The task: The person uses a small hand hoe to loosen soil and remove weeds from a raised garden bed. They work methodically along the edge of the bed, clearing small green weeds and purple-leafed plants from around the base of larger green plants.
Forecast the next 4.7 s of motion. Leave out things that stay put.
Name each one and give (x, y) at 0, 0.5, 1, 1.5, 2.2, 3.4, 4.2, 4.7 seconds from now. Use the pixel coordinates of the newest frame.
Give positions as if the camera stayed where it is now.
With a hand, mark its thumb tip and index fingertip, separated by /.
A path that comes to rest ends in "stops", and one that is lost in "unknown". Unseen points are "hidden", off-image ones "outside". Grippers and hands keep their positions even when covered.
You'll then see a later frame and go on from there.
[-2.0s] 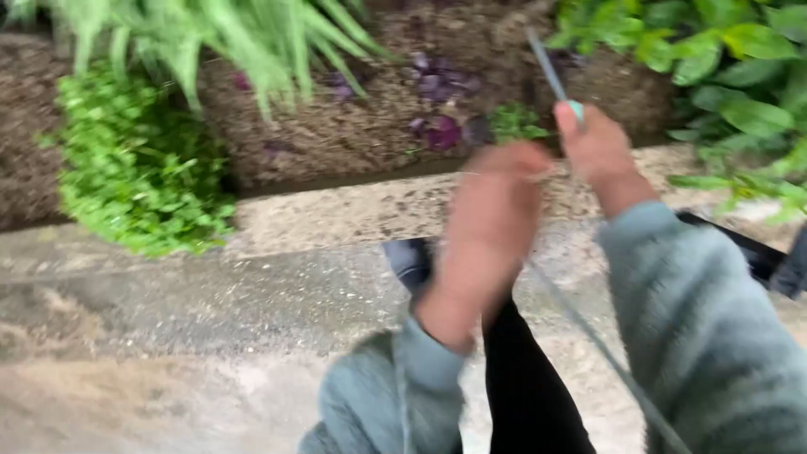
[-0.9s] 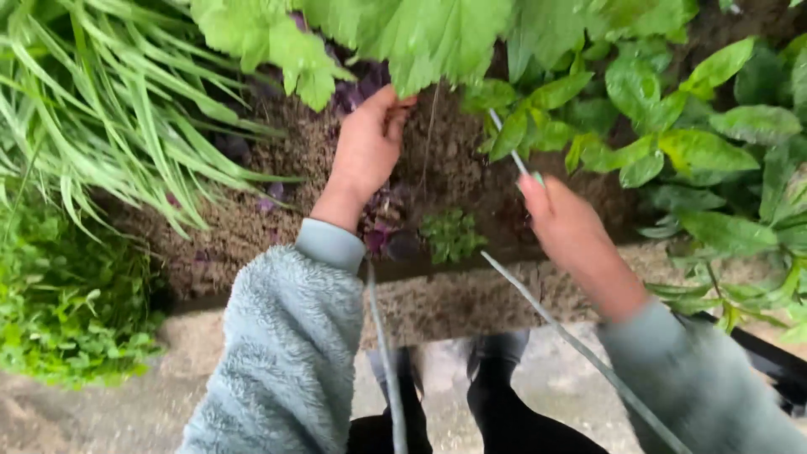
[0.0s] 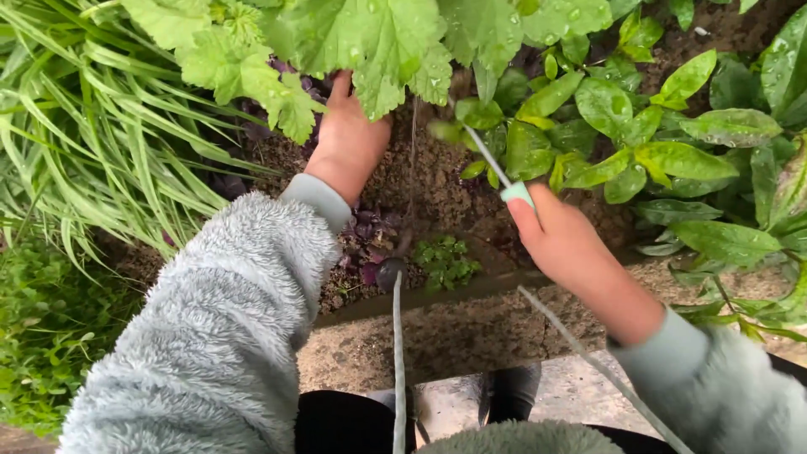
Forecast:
small hand hoe with mint-green handle: (499, 173) (525, 155) (470, 118) (481, 119) (451, 99) (500, 162) (503, 153) (471, 195)
left hand: (361, 157)/(387, 132) (374, 105)/(401, 74) (385, 97)/(375, 55) (367, 116)/(376, 96) (350, 112)/(354, 103) (361, 133)/(379, 110) (383, 109)/(375, 97) (353, 121)/(362, 111)
right hand: (510, 200)/(519, 223) (537, 183)/(531, 210) (478, 137)/(478, 180) (492, 137)/(494, 178) (459, 107)/(455, 142) (506, 180)/(503, 216) (505, 169)/(504, 205) (482, 215)/(504, 230)

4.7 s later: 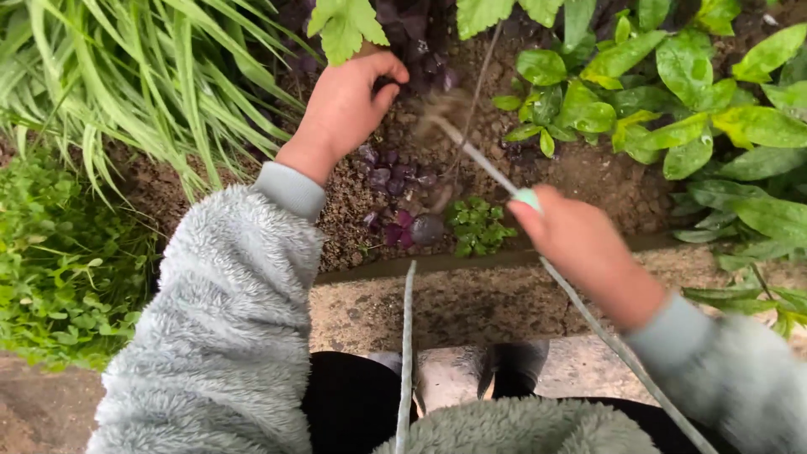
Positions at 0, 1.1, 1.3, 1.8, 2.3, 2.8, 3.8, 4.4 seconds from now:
small hand hoe with mint-green handle: (504, 182) (550, 185) (598, 241) (580, 265) (555, 256) (573, 258) (570, 250) (542, 248)
left hand: (393, 88)/(404, 79) (402, 142)/(406, 132) (454, 229)/(447, 239) (457, 283)/(466, 245) (466, 291)/(475, 249) (465, 290)/(475, 251) (468, 288)/(477, 249) (476, 278)/(483, 251)
right hand: (516, 203)/(534, 223) (572, 215)/(602, 235) (628, 276)/(637, 308) (592, 291)/(606, 313) (577, 286)/(584, 315) (586, 282)/(588, 310) (584, 276)/(608, 297) (555, 280)/(586, 287)

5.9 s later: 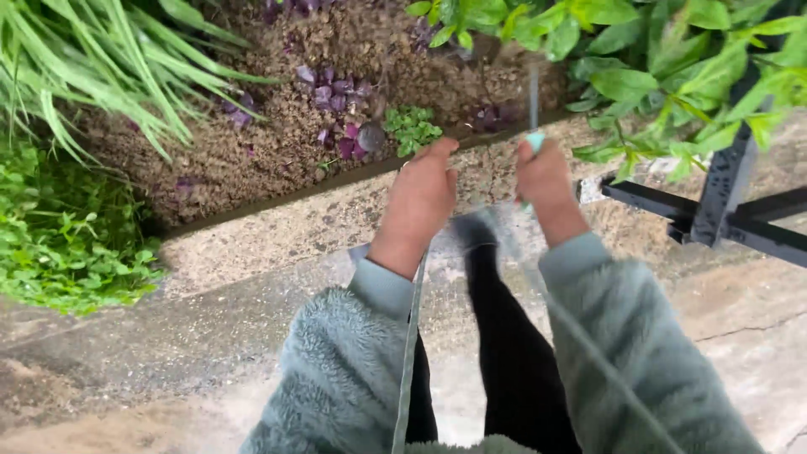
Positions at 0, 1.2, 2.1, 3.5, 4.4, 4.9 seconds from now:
small hand hoe with mint-green handle: (533, 120) (493, 111) (506, 101) (546, 115) (537, 146) (539, 139)
left hand: (447, 172)/(453, 143) (491, 132)/(453, 154) (507, 116)/(468, 140) (493, 268)/(485, 254) (453, 280)/(444, 265) (456, 280)/(445, 265)
right hand: (517, 142)/(527, 155) (520, 214)/(491, 223) (539, 190)/(523, 186) (543, 130)/(524, 147) (537, 150)/(529, 179) (539, 151)/(527, 181)

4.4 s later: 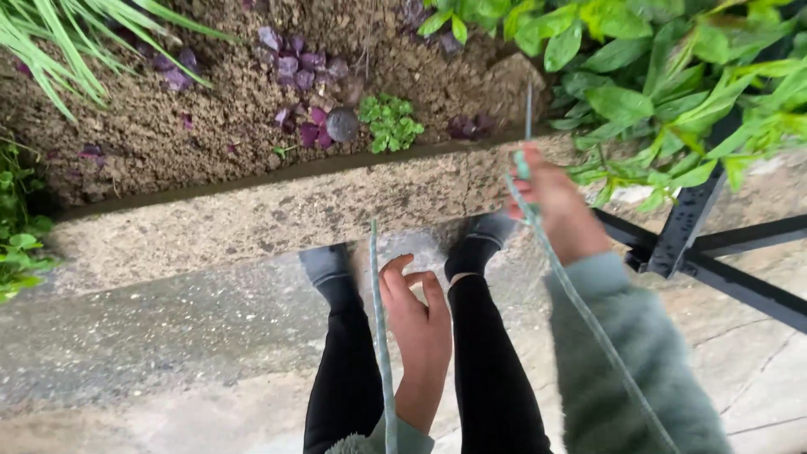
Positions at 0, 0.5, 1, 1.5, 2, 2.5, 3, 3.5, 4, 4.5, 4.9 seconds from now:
small hand hoe with mint-green handle: (527, 136) (530, 129) (500, 109) (519, 126) (499, 140) (498, 142) (461, 122) (433, 109) (432, 97) (427, 41) (436, 90)
right hand: (525, 141)/(515, 171) (528, 142)/(511, 174) (510, 115)/(487, 144) (493, 141)/(485, 163) (484, 160)/(486, 184) (488, 156)/(486, 177) (455, 147)/(457, 174) (431, 122)/(432, 152) (434, 108)/(433, 139) (426, 55)/(429, 93) (440, 105)/(441, 140)

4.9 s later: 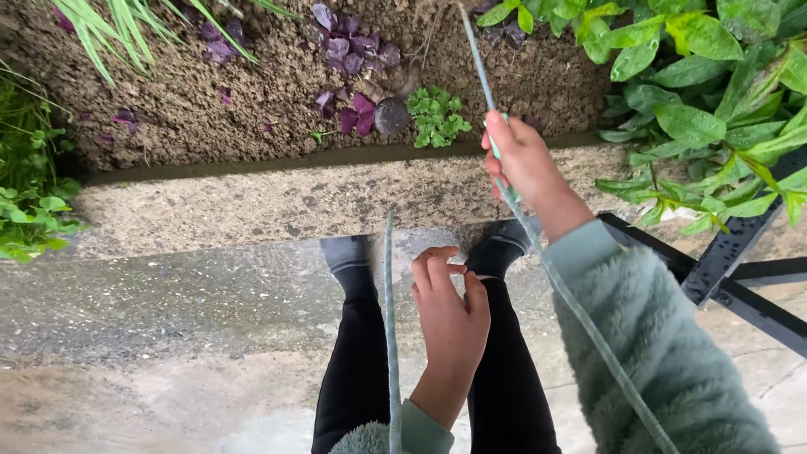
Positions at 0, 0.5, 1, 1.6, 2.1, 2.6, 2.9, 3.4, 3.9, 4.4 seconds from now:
small hand hoe with mint-green handle: (488, 96) (512, 137) (530, 124) (535, 149) (529, 137) (526, 190) (413, 224) (373, 178) (349, 172) (373, 148)
left hand: (470, 281)/(458, 253) (470, 280)/(458, 253) (458, 279)/(444, 250) (454, 279)/(436, 250) (455, 281)/(435, 250) (440, 281)/(418, 253) (373, 283)/(344, 261) (277, 309)/(241, 298) (274, 313)/(256, 303) (359, 306)/(338, 288)
right hand: (491, 111)/(483, 146) (518, 149)/(517, 184) (522, 133)/(504, 157) (524, 181)/(545, 195) (515, 176)/(535, 186) (524, 229)/(536, 240) (421, 247)/(427, 262) (363, 200)/(381, 211) (352, 185)/(360, 212) (377, 158)/(400, 179)

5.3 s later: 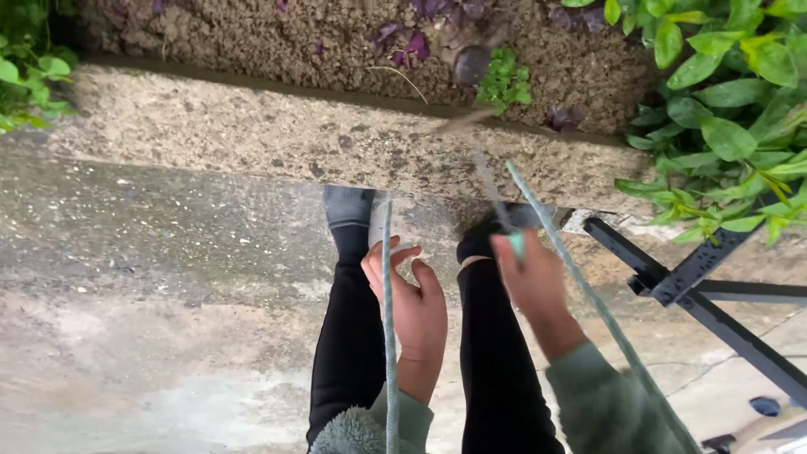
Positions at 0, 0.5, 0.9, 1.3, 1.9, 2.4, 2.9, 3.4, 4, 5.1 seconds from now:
small hand hoe with mint-green handle: (499, 211) (554, 115) (519, 118) (543, 83) (563, 137) (552, 139) (618, 168) (640, 126) (613, 146) (601, 158)
left hand: (417, 268)/(397, 242) (430, 273)/(415, 245) (438, 271)/(431, 245) (445, 272)/(437, 247) (446, 267)/(439, 245) (448, 264)/(439, 235) (452, 263)/(443, 232) (458, 266)/(456, 245) (460, 263)/(453, 237) (464, 259)/(455, 226)
right hand: (493, 239)/(510, 244) (557, 133)/(549, 155) (531, 129)/(517, 166) (549, 92)/(533, 125) (567, 151)/(551, 176) (562, 159)/(539, 188) (617, 178)/(584, 205) (644, 131)/(609, 165) (601, 159)/(575, 193) (579, 178)/(574, 204)

